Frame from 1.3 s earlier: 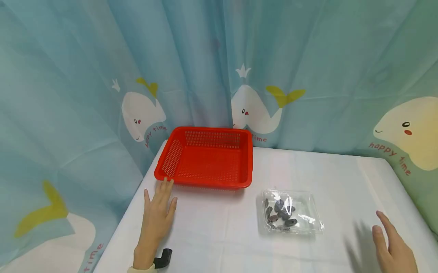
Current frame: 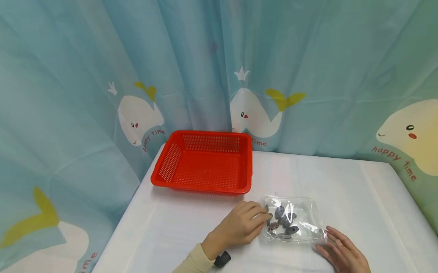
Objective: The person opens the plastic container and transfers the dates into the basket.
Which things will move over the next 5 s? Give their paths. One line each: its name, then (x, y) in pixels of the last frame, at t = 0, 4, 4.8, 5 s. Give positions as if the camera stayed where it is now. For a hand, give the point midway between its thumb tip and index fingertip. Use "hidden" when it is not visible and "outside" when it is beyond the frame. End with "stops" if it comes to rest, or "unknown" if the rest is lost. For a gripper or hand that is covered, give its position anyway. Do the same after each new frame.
clear plastic clamshell container: (292, 219) (294, 200) stops
left hand: (268, 220) (324, 225) (325, 225) (319, 221)

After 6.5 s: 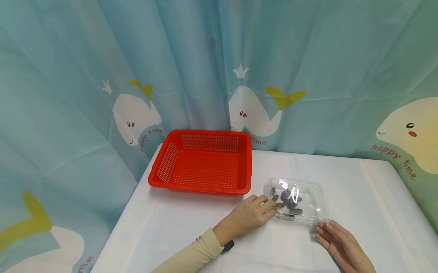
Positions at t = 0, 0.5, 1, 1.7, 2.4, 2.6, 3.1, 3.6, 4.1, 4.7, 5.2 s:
clear plastic clamshell container: (296, 201) (296, 201) (296, 201) (299, 201) (303, 202) (303, 200) (304, 198) (304, 195) (303, 192) (300, 190) (299, 192)
left hand: (272, 210) (273, 212) (275, 207) (278, 206) (288, 181) (288, 173) (283, 170) (280, 172) (279, 175) stops
right hand: (327, 225) (327, 224) (327, 224) (328, 224) (333, 229) (334, 229) (335, 228) (335, 228) (335, 227) (336, 223) (339, 218)

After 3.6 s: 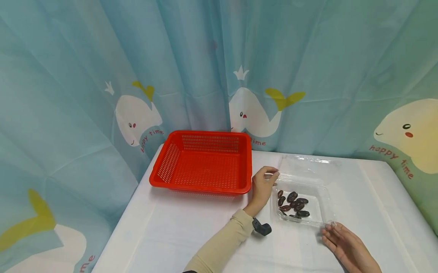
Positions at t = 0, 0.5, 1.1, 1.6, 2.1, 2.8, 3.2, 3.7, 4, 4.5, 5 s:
left hand: (279, 172) (278, 175) (276, 175) (277, 177) (277, 180) (277, 186) (279, 190) (282, 186) (283, 183) (283, 183) (279, 187)
right hand: (334, 227) (334, 225) (335, 222) (338, 217) (337, 218) (336, 217) (335, 215) (338, 215) (341, 215) (340, 215) (336, 215)

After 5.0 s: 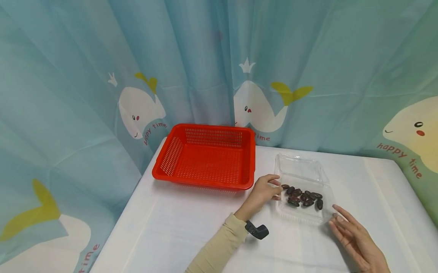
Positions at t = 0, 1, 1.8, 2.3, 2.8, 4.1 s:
left hand: (282, 184) (290, 186) (298, 190) (299, 200) unknown

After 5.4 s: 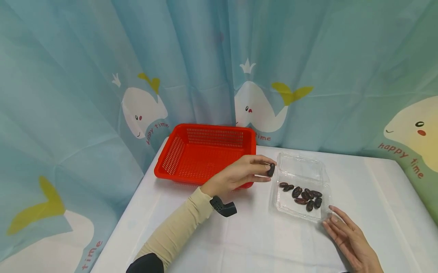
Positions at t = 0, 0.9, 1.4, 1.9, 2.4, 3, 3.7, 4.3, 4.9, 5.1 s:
dark brown date: (271, 170) (244, 147) (242, 150) (240, 151) (238, 153) (240, 158) stops
left hand: (273, 168) (244, 144) (242, 147) (241, 148) (238, 150) (241, 154) (241, 156) (236, 148) (245, 143) (253, 148)

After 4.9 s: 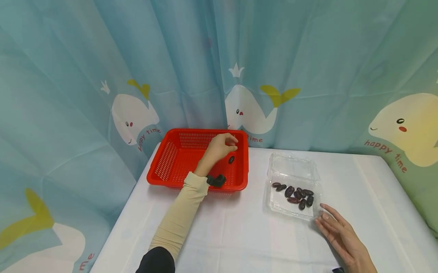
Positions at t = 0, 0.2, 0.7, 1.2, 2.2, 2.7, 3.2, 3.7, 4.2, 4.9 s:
dark brown date: (289, 192) (289, 192) (289, 192) (289, 192) (289, 192) hidden hidden hidden hidden (298, 196)
left hand: (237, 146) (245, 150) (270, 166) (286, 178) (292, 195) (292, 197) stops

